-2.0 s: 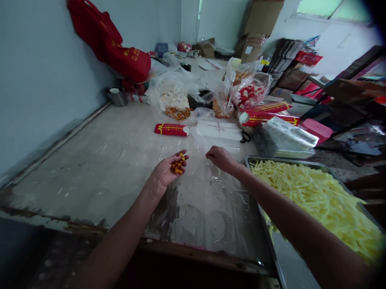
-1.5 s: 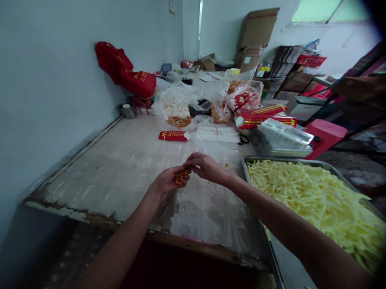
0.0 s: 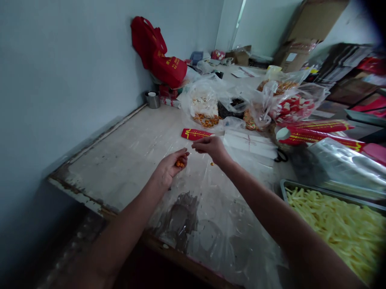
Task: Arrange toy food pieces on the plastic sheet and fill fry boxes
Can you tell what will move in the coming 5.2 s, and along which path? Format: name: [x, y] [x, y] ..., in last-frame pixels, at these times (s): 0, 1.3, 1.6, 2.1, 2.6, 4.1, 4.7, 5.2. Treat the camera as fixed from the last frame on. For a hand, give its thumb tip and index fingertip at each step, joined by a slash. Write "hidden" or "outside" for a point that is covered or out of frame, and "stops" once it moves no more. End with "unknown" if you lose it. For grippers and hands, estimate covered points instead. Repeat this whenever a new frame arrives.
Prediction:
first handful of orange toy burgers: [180, 162] [145, 149] [137, 154] [142, 154] [125, 141] [113, 142] [117, 147] hidden
left hand: [185, 151]/[185, 151] [148, 141]/[150, 139] [142, 146]/[142, 144] [144, 139]/[146, 144] [131, 127]/[132, 129] [115, 133]/[117, 133] [113, 131]/[113, 136] unknown
right hand: [193, 146]/[192, 146] [173, 140]/[172, 136] [173, 149]/[170, 151] [150, 140]/[148, 139] [151, 135]/[152, 135] [141, 135]/[140, 133] [113, 134]/[117, 135] [118, 122]/[119, 121]

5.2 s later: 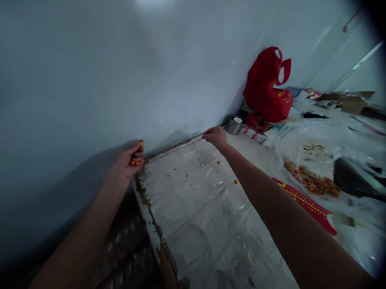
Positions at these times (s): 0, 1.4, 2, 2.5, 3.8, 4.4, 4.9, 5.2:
first handful of orange toy burgers: hidden [186, 160] [138, 167] [136, 170] [121, 178] [149, 204] [126, 187] [139, 184]
right hand: [204, 139]/[204, 138] [197, 148]/[196, 147] [195, 136]/[193, 135] [192, 137]/[193, 135] [159, 154]/[159, 154] [161, 188]/[159, 186] [170, 167]/[168, 166] [172, 168]/[169, 167]

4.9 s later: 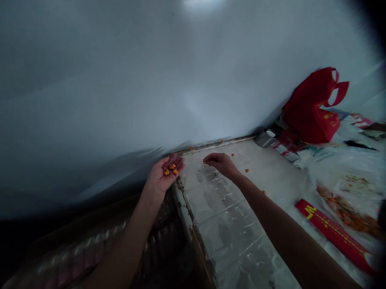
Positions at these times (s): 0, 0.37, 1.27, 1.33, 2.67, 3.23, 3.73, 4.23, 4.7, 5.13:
first handful of orange toy burgers: [171, 169] [181, 169] [200, 168] [199, 168] [204, 187] [198, 191] [193, 194] [203, 209] [216, 213] [229, 229]
small orange toy burger: hidden hidden hidden [209, 167] hidden [215, 184] stops
left hand: [170, 159]/[174, 155] [179, 156]/[186, 154] [203, 154]/[208, 154] [201, 155]/[206, 154] [208, 173]/[216, 169] [234, 194]/[234, 189] [197, 179]/[198, 183] [207, 193]/[209, 197] [221, 199]/[223, 204] unknown
right hand: [206, 161]/[204, 160] [204, 164]/[201, 162] [212, 174]/[209, 170] [215, 171]/[214, 168] [218, 187]/[212, 184] [239, 200]/[236, 194] [245, 211]/[244, 211] [231, 214]/[229, 213] [239, 225]/[233, 223] [289, 255]/[279, 246]

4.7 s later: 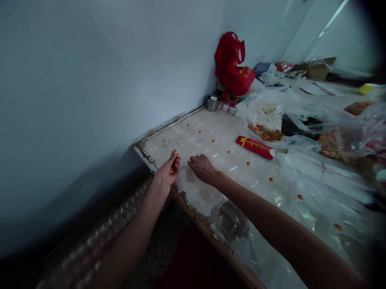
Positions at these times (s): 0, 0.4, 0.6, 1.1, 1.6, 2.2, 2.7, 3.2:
first handful of orange toy burgers: [174, 164] [183, 168] [187, 170] [195, 171] hidden hidden [221, 189] hidden
small orange toy burger: hidden hidden hidden [207, 179] hidden hidden hidden [223, 186]
right hand: [193, 166]/[191, 167] [206, 160]/[205, 160] [212, 174]/[209, 172] [207, 176]/[209, 173] [225, 176]/[223, 172] [235, 200]/[229, 196] [231, 194]/[231, 189] [268, 216]/[266, 215]

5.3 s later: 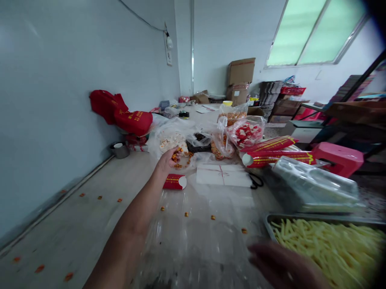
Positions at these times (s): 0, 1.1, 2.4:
second handful of orange toy burgers: [177, 156] outside outside
left hand: [182, 145]/[182, 149] outside outside
right hand: [249, 245]/[244, 242] outside outside

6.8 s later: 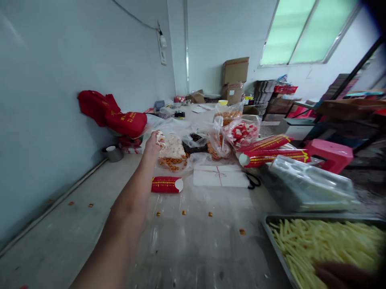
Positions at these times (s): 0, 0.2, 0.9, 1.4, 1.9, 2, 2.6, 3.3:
handful of white toy food pieces: hidden [183, 163] [189, 234] [210, 237] [204, 248] [204, 247] [196, 234] [183, 234]

